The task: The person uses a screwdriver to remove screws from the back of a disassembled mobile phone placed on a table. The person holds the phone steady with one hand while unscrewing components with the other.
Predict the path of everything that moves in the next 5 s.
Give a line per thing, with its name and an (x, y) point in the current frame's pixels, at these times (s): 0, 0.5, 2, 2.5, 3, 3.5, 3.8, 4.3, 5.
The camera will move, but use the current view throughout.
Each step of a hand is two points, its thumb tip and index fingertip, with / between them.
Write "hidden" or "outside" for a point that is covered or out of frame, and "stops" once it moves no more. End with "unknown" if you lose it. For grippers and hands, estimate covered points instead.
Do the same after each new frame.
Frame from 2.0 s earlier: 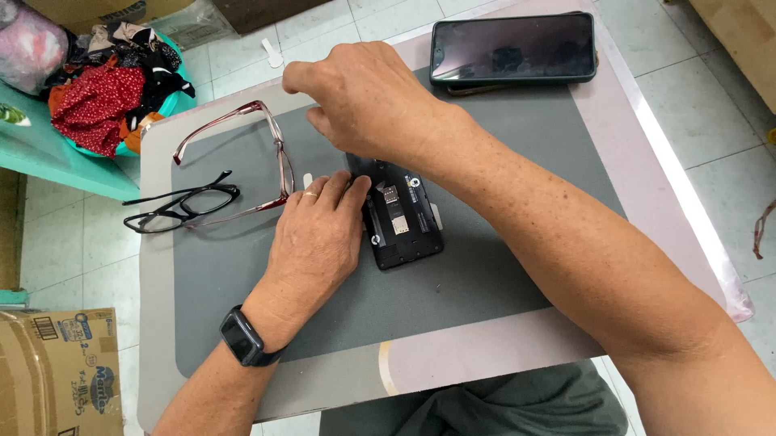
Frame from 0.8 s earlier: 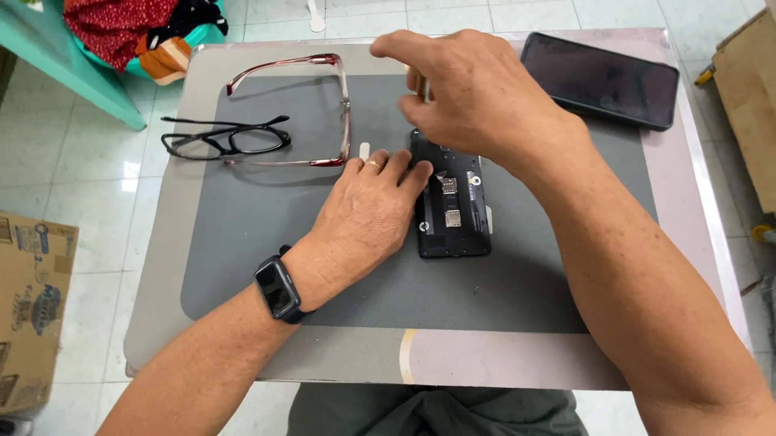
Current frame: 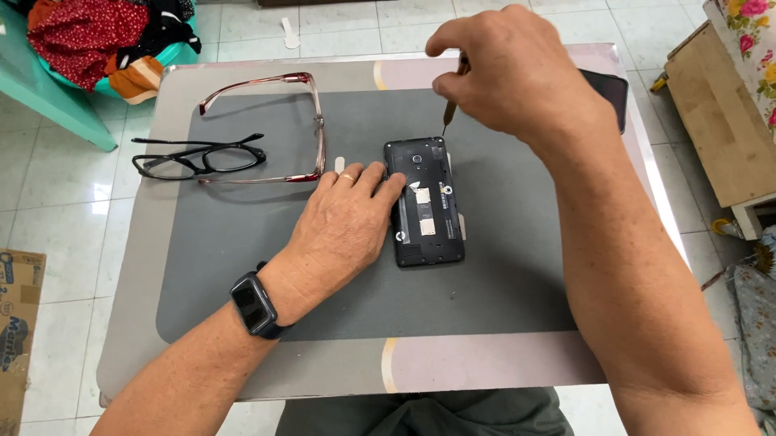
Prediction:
small brown precision screwdriver: (455, 94) (451, 96) (447, 127) (446, 128) (445, 128) hidden hidden hidden (448, 130)
right hand: (448, 80)/(433, 51) (445, 79)/(433, 53) (456, 87)/(430, 85) (458, 89)/(407, 75) (434, 80)/(439, 72) (464, 85)/(406, 71) (468, 89)/(401, 89) (446, 86)/(424, 66) (453, 89)/(425, 65)

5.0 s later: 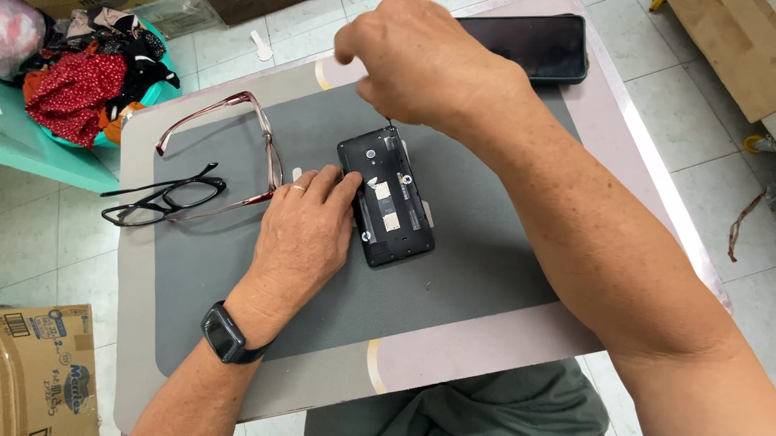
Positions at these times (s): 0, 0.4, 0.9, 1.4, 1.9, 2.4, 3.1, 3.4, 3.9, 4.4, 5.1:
right hand: (381, 77)/(349, 58) (395, 86)/(332, 71) (409, 79)/(326, 90) (383, 85)/(336, 70) (372, 80)/(348, 59) (372, 74)/(329, 82) (371, 80)/(363, 67) (374, 86)/(350, 57) (406, 82)/(328, 79) (381, 82)/(359, 60) (407, 84)/(365, 82)

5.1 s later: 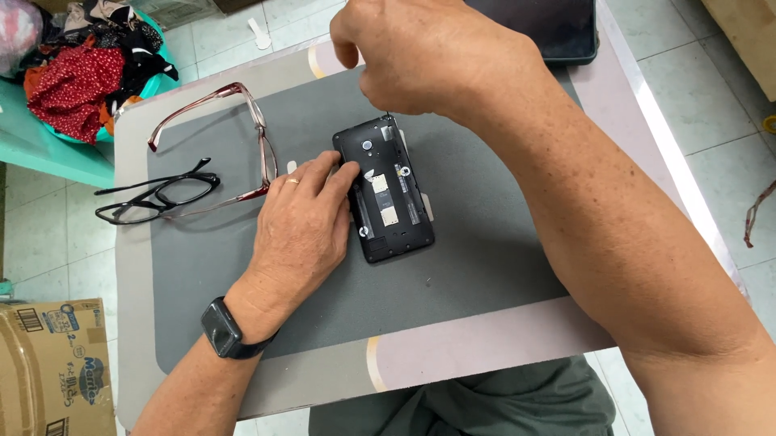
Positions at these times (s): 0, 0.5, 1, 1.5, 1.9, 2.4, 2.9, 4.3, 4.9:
right hand: (401, 69)/(357, 68) (367, 60)/(386, 78) (388, 67)/(352, 60) (391, 67)/(359, 54) (373, 58)/(356, 44) (365, 64)/(349, 46) (367, 55)/(352, 61) (360, 54)/(358, 62) (371, 60)/(348, 46)

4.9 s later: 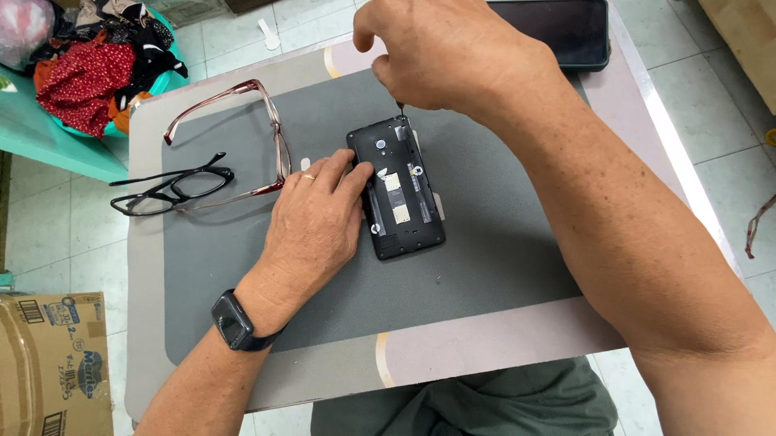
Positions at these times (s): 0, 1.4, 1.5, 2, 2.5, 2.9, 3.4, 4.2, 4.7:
right hand: (391, 60)/(368, 47) (383, 64)/(371, 59) (389, 53)/(387, 75) (386, 68)/(376, 63) (379, 52)/(373, 59) (404, 65)/(363, 50) (407, 63)/(365, 48) (404, 66)/(375, 54) (405, 64)/(372, 58)

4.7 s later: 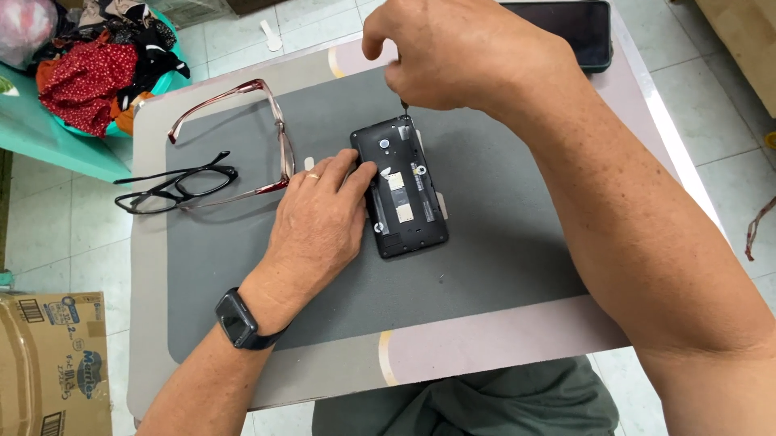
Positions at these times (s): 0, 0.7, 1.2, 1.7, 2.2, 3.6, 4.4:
small brown precision screwdriver: (404, 103) (405, 101) (406, 102) (407, 103) (406, 108) (402, 80) (401, 80)
left hand: (352, 193)/(368, 168) (354, 195)/(369, 168) (356, 194)/(369, 167) (377, 197)/(374, 173) (387, 206)/(376, 171) (382, 194)/(364, 160) (383, 198)/(363, 164)

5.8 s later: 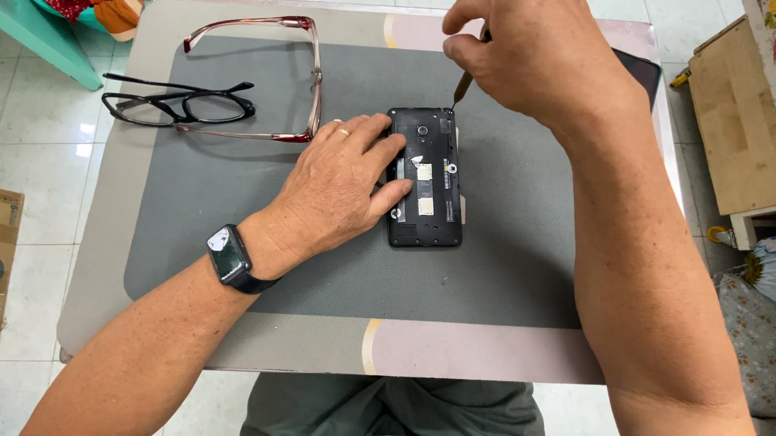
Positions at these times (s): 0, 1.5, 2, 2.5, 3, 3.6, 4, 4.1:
small brown precision screwdriver: (469, 73) (469, 73) (470, 69) (454, 78) (450, 86) (448, 88) (449, 77) (450, 76)
right hand: (457, 42)/(451, 43) (475, 48)/(450, 23) (474, 45)/(450, 12) (457, 54)/(432, 29) (443, 62)/(424, 43) (459, 57)/(419, 34) (464, 62)/(412, 18) (465, 61)/(421, 11)

